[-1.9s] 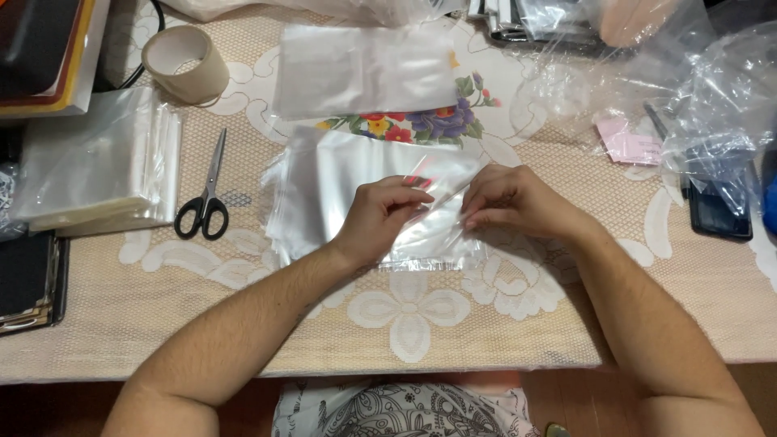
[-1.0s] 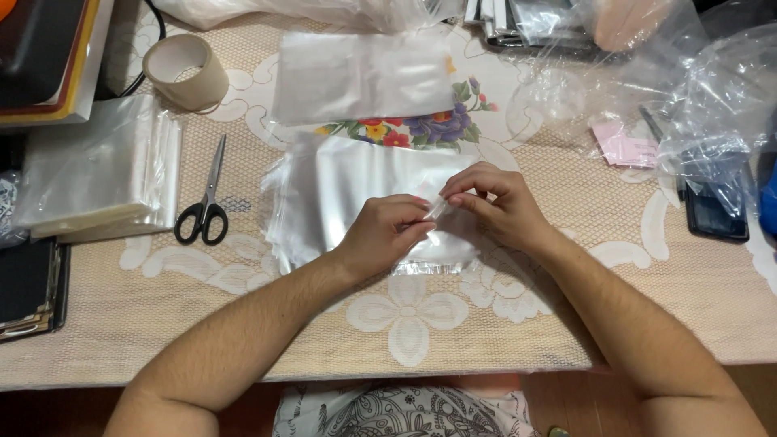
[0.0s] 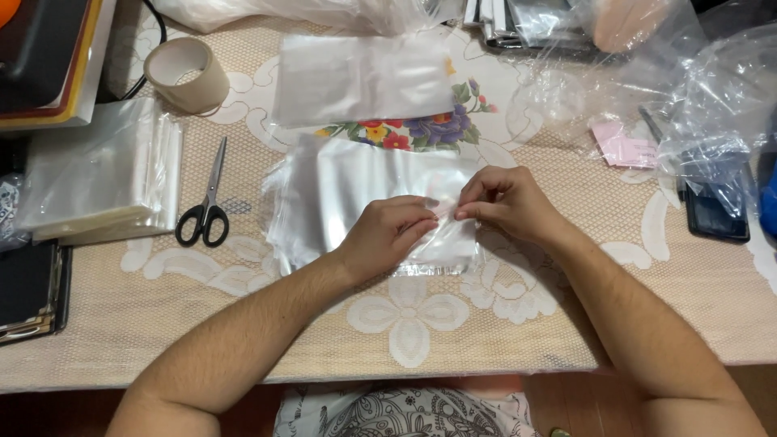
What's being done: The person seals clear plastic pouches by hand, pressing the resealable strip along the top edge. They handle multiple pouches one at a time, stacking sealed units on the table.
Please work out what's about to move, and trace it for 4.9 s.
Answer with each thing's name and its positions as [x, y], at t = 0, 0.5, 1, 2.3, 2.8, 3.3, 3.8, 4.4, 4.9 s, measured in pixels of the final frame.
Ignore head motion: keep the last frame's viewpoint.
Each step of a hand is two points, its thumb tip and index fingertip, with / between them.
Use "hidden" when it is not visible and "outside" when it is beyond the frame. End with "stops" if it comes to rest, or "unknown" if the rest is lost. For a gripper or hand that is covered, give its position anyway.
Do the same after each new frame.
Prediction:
left hand: [437, 225]/[439, 221] [429, 219]/[430, 214] [415, 212]/[438, 190] [433, 222]/[427, 218] [419, 221]/[440, 214] [432, 221]/[443, 215] [432, 228]/[436, 224] [417, 211]/[442, 182] [434, 224]/[441, 219]
right hand: [454, 218]/[459, 210] [460, 208]/[459, 188] [472, 252]/[461, 242] [448, 198]/[448, 193] [472, 240]/[462, 214] [460, 221]/[460, 217] [453, 207]/[452, 204] [471, 246]/[462, 242] [456, 225]/[462, 215]

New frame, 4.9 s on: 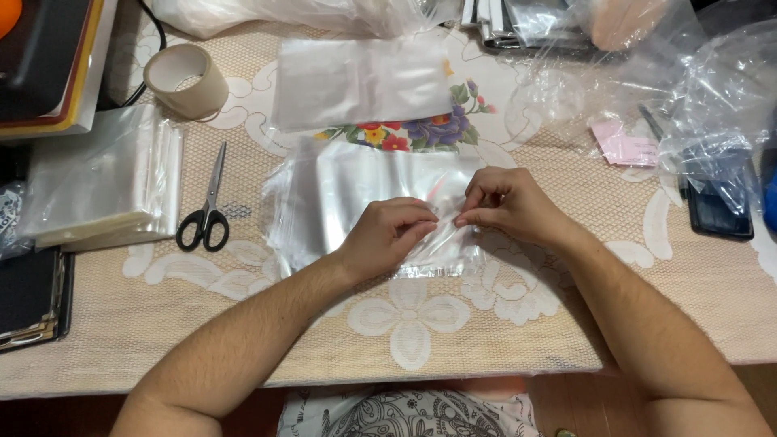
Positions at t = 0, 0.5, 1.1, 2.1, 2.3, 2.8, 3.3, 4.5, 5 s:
left hand: [434, 225]/[441, 220] [431, 228]/[430, 226] [420, 216]/[439, 209] [433, 227]/[426, 220] [431, 214]/[421, 215] [425, 216]/[439, 204] [432, 227]/[432, 222] [433, 228]/[438, 218] [417, 213]/[421, 170]
right hand: [456, 226]/[462, 216] [462, 235]/[467, 203] [454, 222]/[456, 214] [455, 220]/[448, 209] [456, 221]/[450, 217] [454, 206]/[447, 203] [461, 207]/[469, 193] [459, 208]/[462, 205] [477, 253]/[461, 235]

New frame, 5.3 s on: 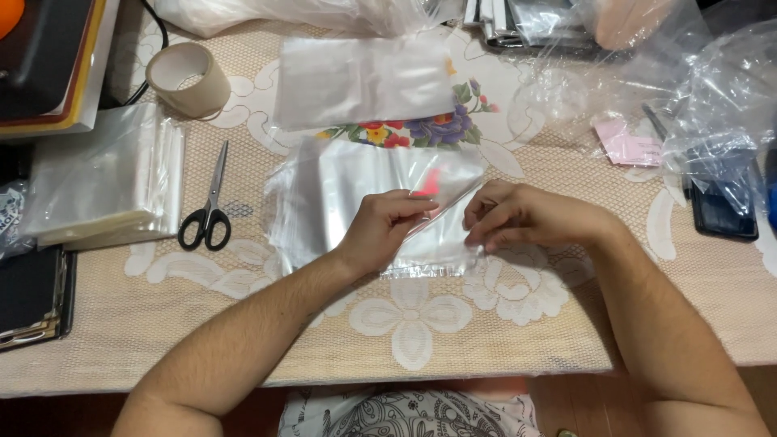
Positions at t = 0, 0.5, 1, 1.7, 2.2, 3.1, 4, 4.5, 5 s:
left hand: [424, 219]/[440, 205] [439, 233]/[441, 218] [432, 228]/[435, 223] [421, 219]/[440, 209] [429, 232]/[432, 223] [436, 223]/[440, 209] [416, 212]/[433, 194] [433, 225]/[437, 216] [435, 229]/[432, 220]
right hand: [481, 256]/[468, 242] [461, 220]/[468, 215] [464, 219]/[475, 204] [462, 212]/[461, 210] [463, 202]/[477, 194] [463, 212]/[468, 206] [469, 225]/[465, 220] [460, 206]/[467, 202] [458, 238]/[460, 213]

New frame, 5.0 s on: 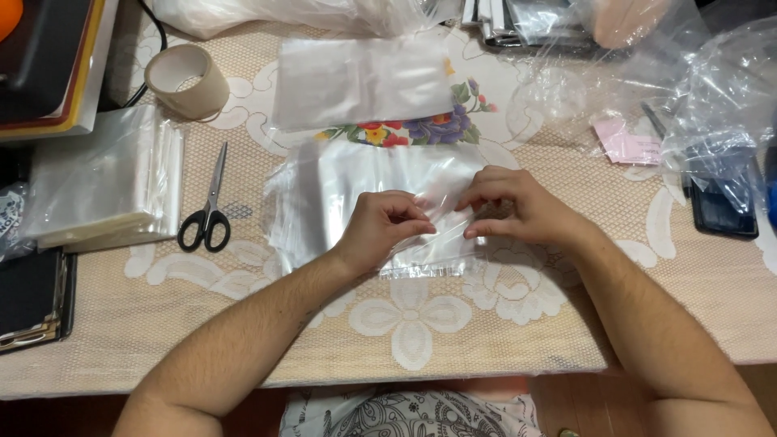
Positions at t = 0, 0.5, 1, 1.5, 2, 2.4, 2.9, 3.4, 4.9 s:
left hand: [434, 229]/[431, 219] [425, 219]/[417, 185] [433, 232]/[437, 223] [425, 215]/[434, 176] [440, 233]/[440, 217] [421, 213]/[421, 193] [425, 215]/[437, 204] [439, 227]/[441, 215] [452, 256]/[440, 183]
right hand: [458, 237]/[459, 212] [463, 233]/[465, 222] [454, 209]/[460, 204] [483, 239]/[468, 229] [463, 205]/[469, 200] [477, 236]/[473, 222] [470, 242]/[460, 236] [462, 215]/[463, 202] [456, 195]/[450, 185]

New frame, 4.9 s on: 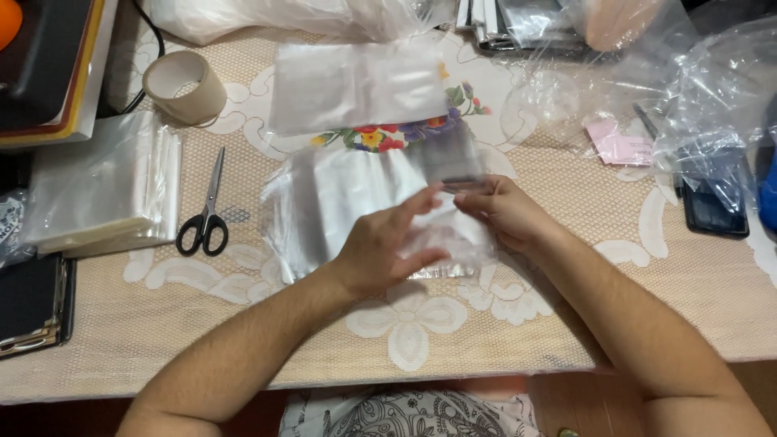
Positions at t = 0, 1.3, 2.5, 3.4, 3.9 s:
bunch of clear plastic pouches: [398, 194] [393, 147] [373, 102] [366, 90] [366, 82]
left hand: [445, 256]/[433, 184] [274, 94]/[312, 100] [319, 98]/[303, 81] [307, 95]/[287, 71] [365, 60]/[351, 58]
right hand: [450, 196]/[444, 186] [492, 151]/[486, 144] [433, 97]/[435, 95] [435, 73]/[450, 61] [370, 136]/[368, 89]

